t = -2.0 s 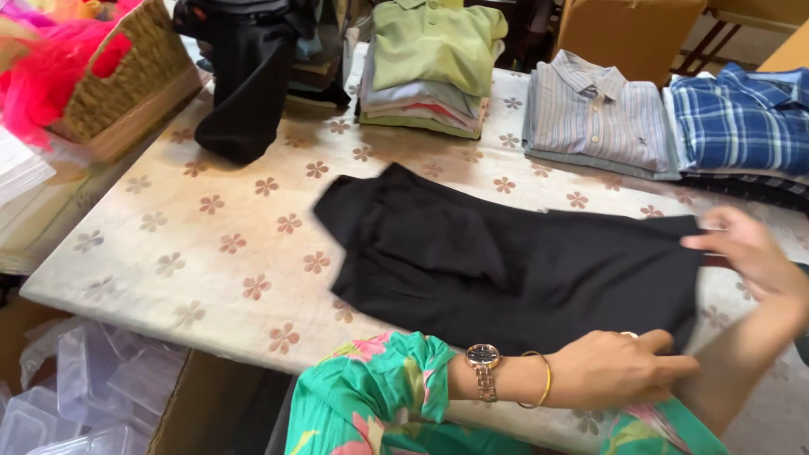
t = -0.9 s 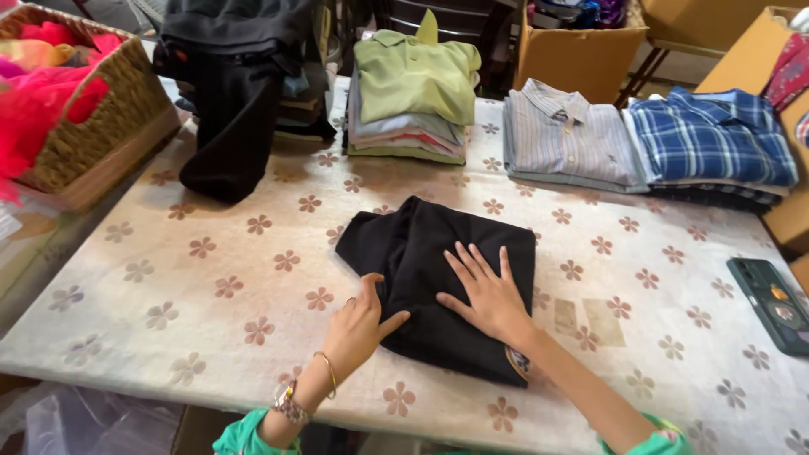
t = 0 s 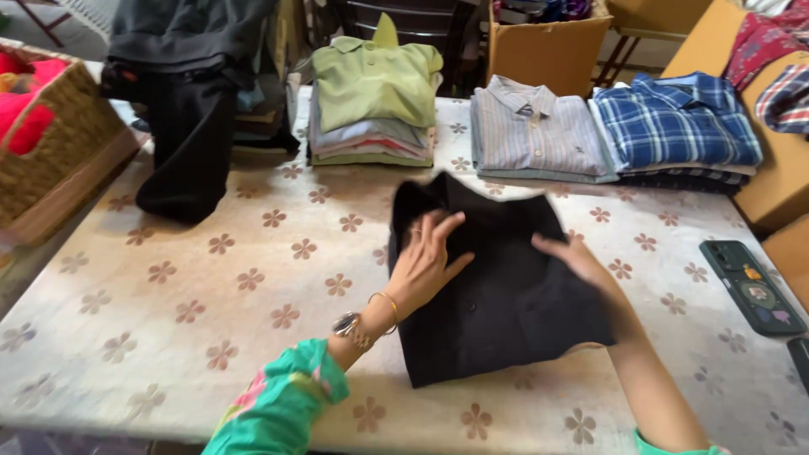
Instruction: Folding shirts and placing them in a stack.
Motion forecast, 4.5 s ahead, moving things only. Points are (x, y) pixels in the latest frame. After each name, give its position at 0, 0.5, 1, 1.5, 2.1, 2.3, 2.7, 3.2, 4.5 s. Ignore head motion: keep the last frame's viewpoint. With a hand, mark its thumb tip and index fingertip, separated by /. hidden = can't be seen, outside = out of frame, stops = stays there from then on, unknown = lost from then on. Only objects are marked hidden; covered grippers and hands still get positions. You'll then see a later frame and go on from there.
black polo shirt: (496, 288) (492, 283) (486, 296) (484, 292) (478, 288) (479, 289) (482, 285) (483, 281) (488, 292)
left hand: (469, 257)/(455, 215) (424, 243)/(407, 225) (425, 193)/(410, 189) (436, 198)/(428, 197) (426, 183)/(421, 181) (440, 183)/(434, 186) (447, 185)/(440, 199) (439, 174)/(436, 177) (423, 211)/(438, 211)
right hand: (539, 239)/(556, 225) (518, 255)/(524, 228) (515, 248)/(529, 222) (443, 215)/(448, 204) (495, 203)/(511, 208) (500, 202)/(506, 193) (511, 186)/(504, 192) (519, 179)/(510, 186) (445, 233)/(457, 229)

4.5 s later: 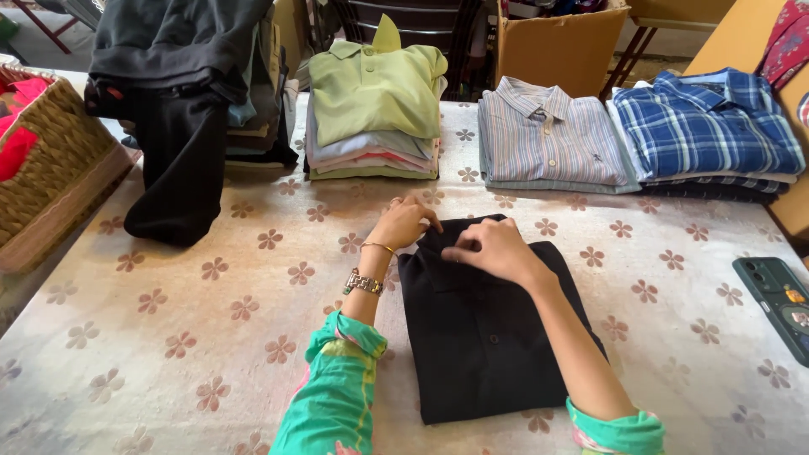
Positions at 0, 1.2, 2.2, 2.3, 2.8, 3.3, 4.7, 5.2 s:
black polo shirt: (496, 324) (490, 316) (484, 311) (488, 317) (529, 404) (524, 371) (374, 81) (370, 68)
left hand: (425, 228)/(441, 228) (403, 209)/(387, 180) (511, 369)/(492, 354) (510, 359)/(498, 353) outside (437, 355)/(385, 281) (324, 96)/(316, 78) (382, 127)/(364, 61)
right hand: (448, 256)/(461, 251) (583, 211)/(577, 191) outside/(537, 440) (552, 445)/(529, 422) (572, 396)/(542, 387) (618, 416)/(541, 402) (429, 95)/(430, 76) (387, 86)/(404, 47)

